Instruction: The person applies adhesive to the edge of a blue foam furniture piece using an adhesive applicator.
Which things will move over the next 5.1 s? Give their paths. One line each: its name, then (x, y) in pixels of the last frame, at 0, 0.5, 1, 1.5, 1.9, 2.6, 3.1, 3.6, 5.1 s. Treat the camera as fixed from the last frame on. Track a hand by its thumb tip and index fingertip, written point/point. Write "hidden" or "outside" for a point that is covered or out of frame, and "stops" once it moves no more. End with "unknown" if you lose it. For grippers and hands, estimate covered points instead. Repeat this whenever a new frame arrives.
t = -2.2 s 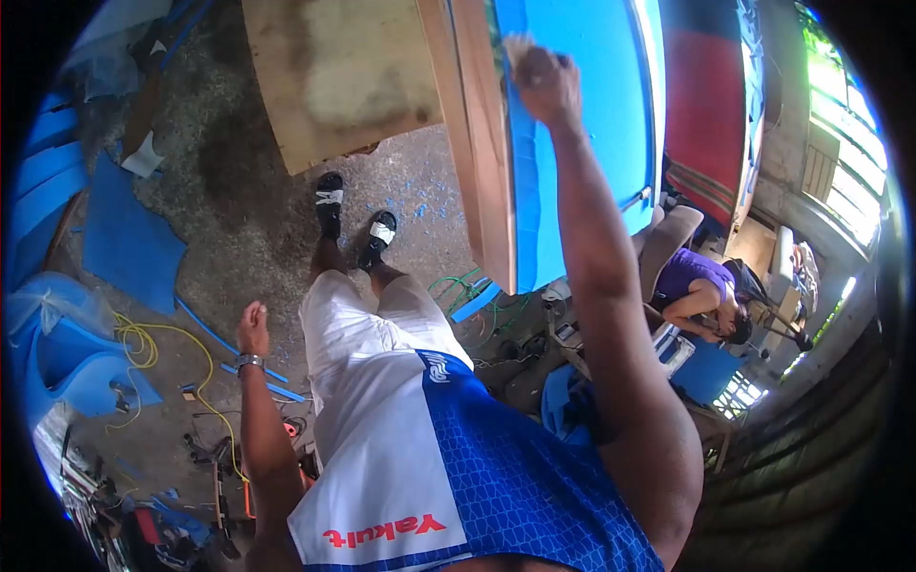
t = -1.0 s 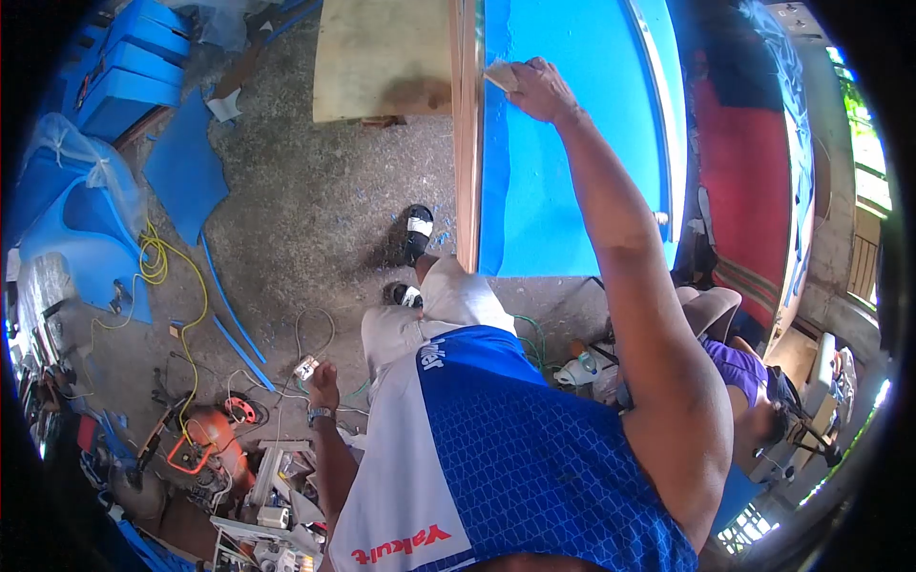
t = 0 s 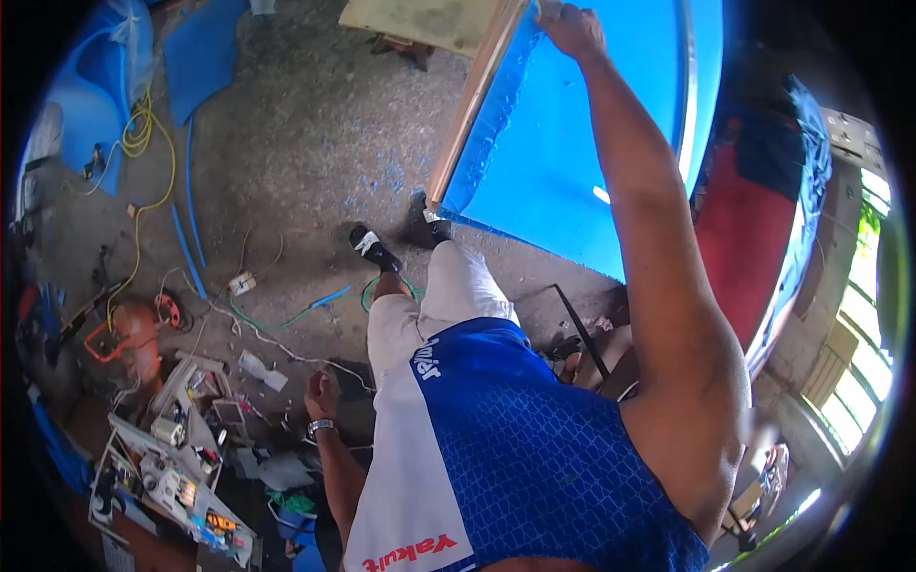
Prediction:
small wooden block applicator: (550, 13) (488, 152) (519, 62) (530, 11) (482, 186) (507, 132) (484, 182) (523, 109) (477, 172)
left hand: (328, 378)/(321, 372) (356, 353)/(352, 348) (360, 370)/(356, 369) (345, 361)/(339, 355) (364, 363)/(356, 357) (343, 360)/(335, 352) (317, 368)/(310, 363) (293, 354)/(291, 348) (219, 217)/(219, 211)
right hand: (537, 20)/(554, 4) (493, 166)/(484, 143) (520, 75)/(528, 51) (529, 32)/(531, 13) (484, 205)/(481, 174) (505, 145)/(508, 130) (473, 199)/(492, 180) (510, 126)/(542, 110) (463, 181)/(490, 176)

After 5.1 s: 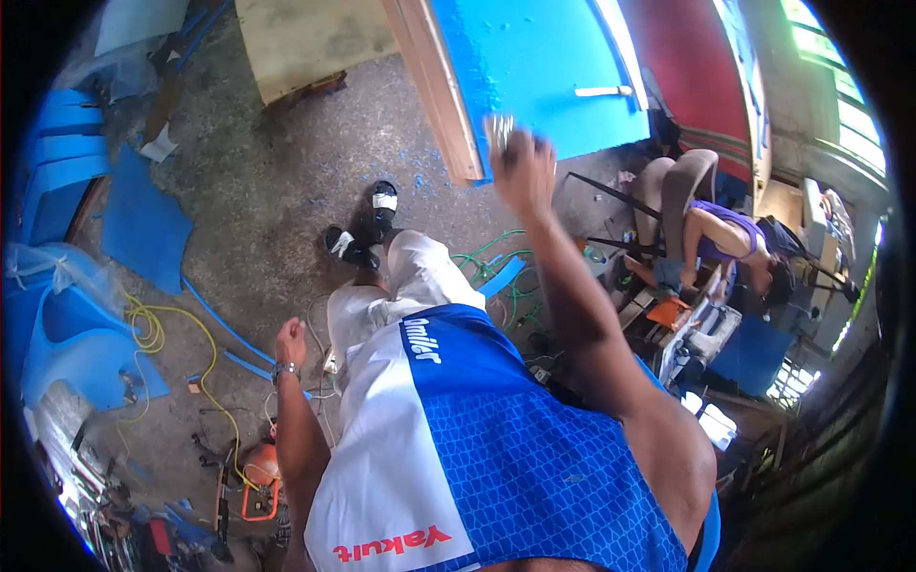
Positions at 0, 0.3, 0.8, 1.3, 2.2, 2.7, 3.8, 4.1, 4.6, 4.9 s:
small wooden block applicator: (502, 139) (477, 89) (472, 51) (507, 209) (491, 78) outside outside outside outside (491, 104)
left hand: (301, 323)/(295, 319) (273, 302)/(266, 297) (262, 283)/(257, 283) (151, 217)/(150, 215) (186, 48)/(185, 34) outside outside outside outside unknown
right hand: (497, 152)/(514, 136) (476, 101)/(492, 87) (462, 68)/(493, 50) (483, 202)/(517, 195) (472, 88)/(512, 80) outside outside outside outside (480, 111)/(502, 102)

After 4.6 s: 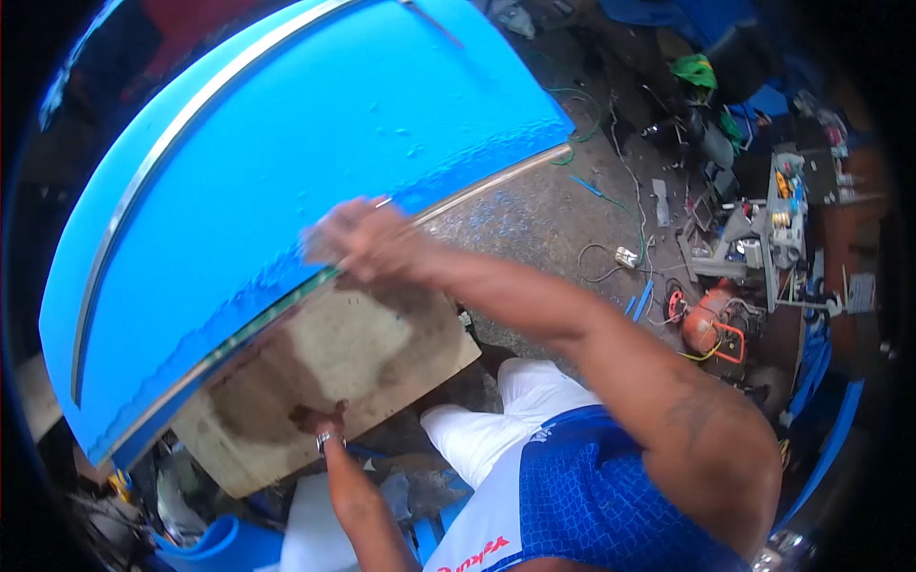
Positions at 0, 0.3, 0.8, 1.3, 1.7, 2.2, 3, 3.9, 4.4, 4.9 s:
small wooden block applicator: (323, 243) (523, 143) (536, 135) (565, 131) (287, 312) (239, 308) (207, 313) (468, 166) (488, 154) (247, 320)
right hand: (345, 264)/(319, 228) (534, 153)/(518, 132) (542, 154)/(529, 130) (567, 142)/(565, 126) (318, 326)/(286, 291) (255, 319)/(230, 293) (228, 323)/(198, 311) (464, 186)/(454, 158) (496, 175)/(485, 144) (276, 329)/(235, 300)

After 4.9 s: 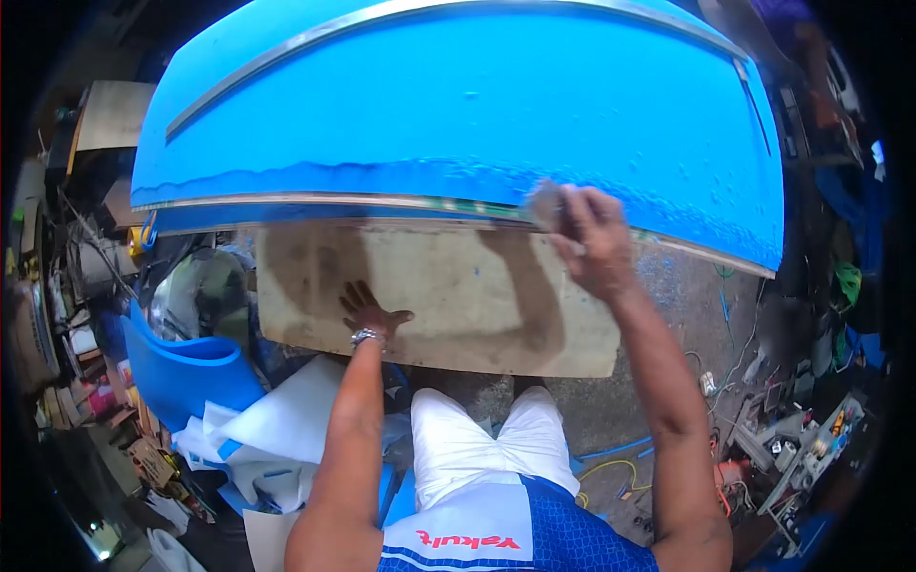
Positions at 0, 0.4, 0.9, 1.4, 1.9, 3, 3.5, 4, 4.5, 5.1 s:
small wooden block applicator: (550, 209) (260, 175) (258, 179) (335, 166) (440, 171) (397, 159) (459, 163) (579, 197) (220, 179) (220, 175)
left hand: (411, 317)/(357, 281) (383, 319)/(346, 277) (341, 308)/(302, 272) (344, 311)/(307, 273) (346, 309)/(305, 269) (344, 310)/(303, 272) (344, 311)/(305, 272) (348, 308)/(306, 271) (329, 310)/(304, 272) (286, 296)/(258, 260)
right hand: (562, 238)/(569, 185) (278, 189)/(269, 160) (272, 191)/(261, 166) (346, 193)/(335, 151) (448, 204)/(450, 153) (397, 185)/(397, 150) (463, 194)/(475, 158) (560, 216)/(596, 187) (229, 202)/(229, 166) (231, 198)/(233, 170)

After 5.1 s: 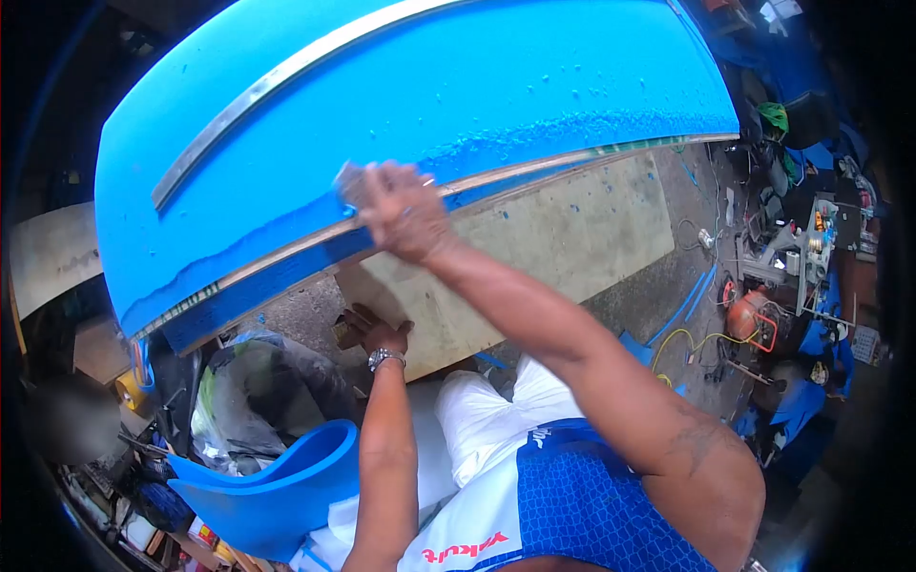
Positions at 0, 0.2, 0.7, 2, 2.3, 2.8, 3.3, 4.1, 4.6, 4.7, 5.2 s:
small wooden block applicator: (355, 184) (489, 152) (529, 139) (692, 148) (550, 180) (368, 183) (616, 242) (546, 311) (436, 395) (433, 379) (354, 379)
right hand: (385, 210)/(387, 168) (486, 172)/(496, 136) (521, 156)/(534, 124) (688, 154)/(694, 148) (552, 203)/(561, 163) (378, 207)/(374, 163) (609, 250)/(611, 252) (585, 319)/(523, 290) (455, 423)/(420, 378) (450, 390)/(421, 357) (367, 394)/(353, 357)

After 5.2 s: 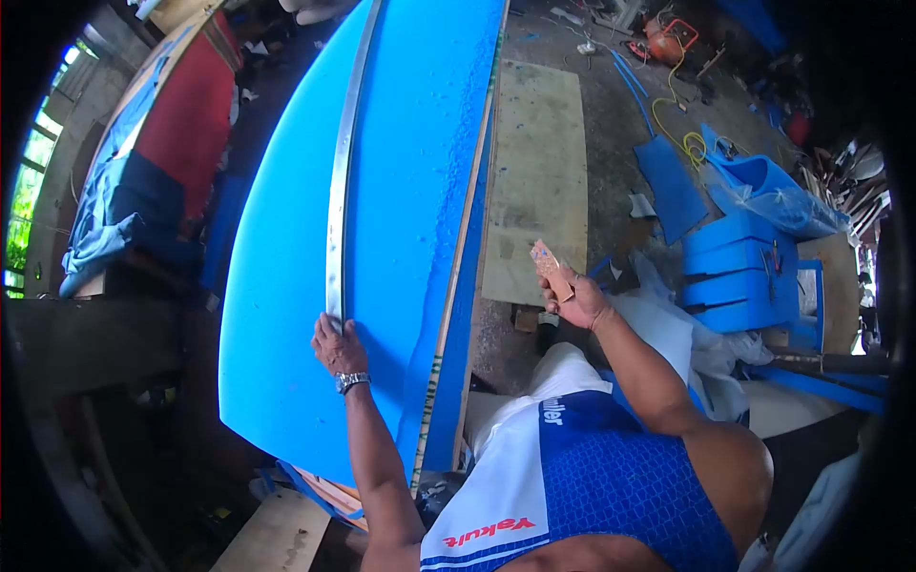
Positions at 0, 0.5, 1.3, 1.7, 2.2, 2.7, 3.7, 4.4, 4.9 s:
small wooden block applicator: (552, 272) (488, 174) (448, 173) (428, 306) (451, 201) (412, 380) (421, 310) (397, 424) (395, 432)
left hand: (351, 322)/(322, 313) (355, 401)/(329, 394) (359, 492)/(353, 491) (341, 475)/(332, 474) (344, 478)/(341, 477) (333, 476)/(332, 469) (344, 482)/(338, 473) (351, 480)/(334, 469) (356, 479)/(347, 465)
right hand: (564, 263)/(540, 268) (486, 187)/(492, 169) (444, 191)/(451, 164) (432, 324)/(435, 293) (440, 207)/(456, 187) (423, 390)/(423, 363) (415, 321)/(427, 304) (400, 432)/(400, 415) (396, 444)/(399, 425)

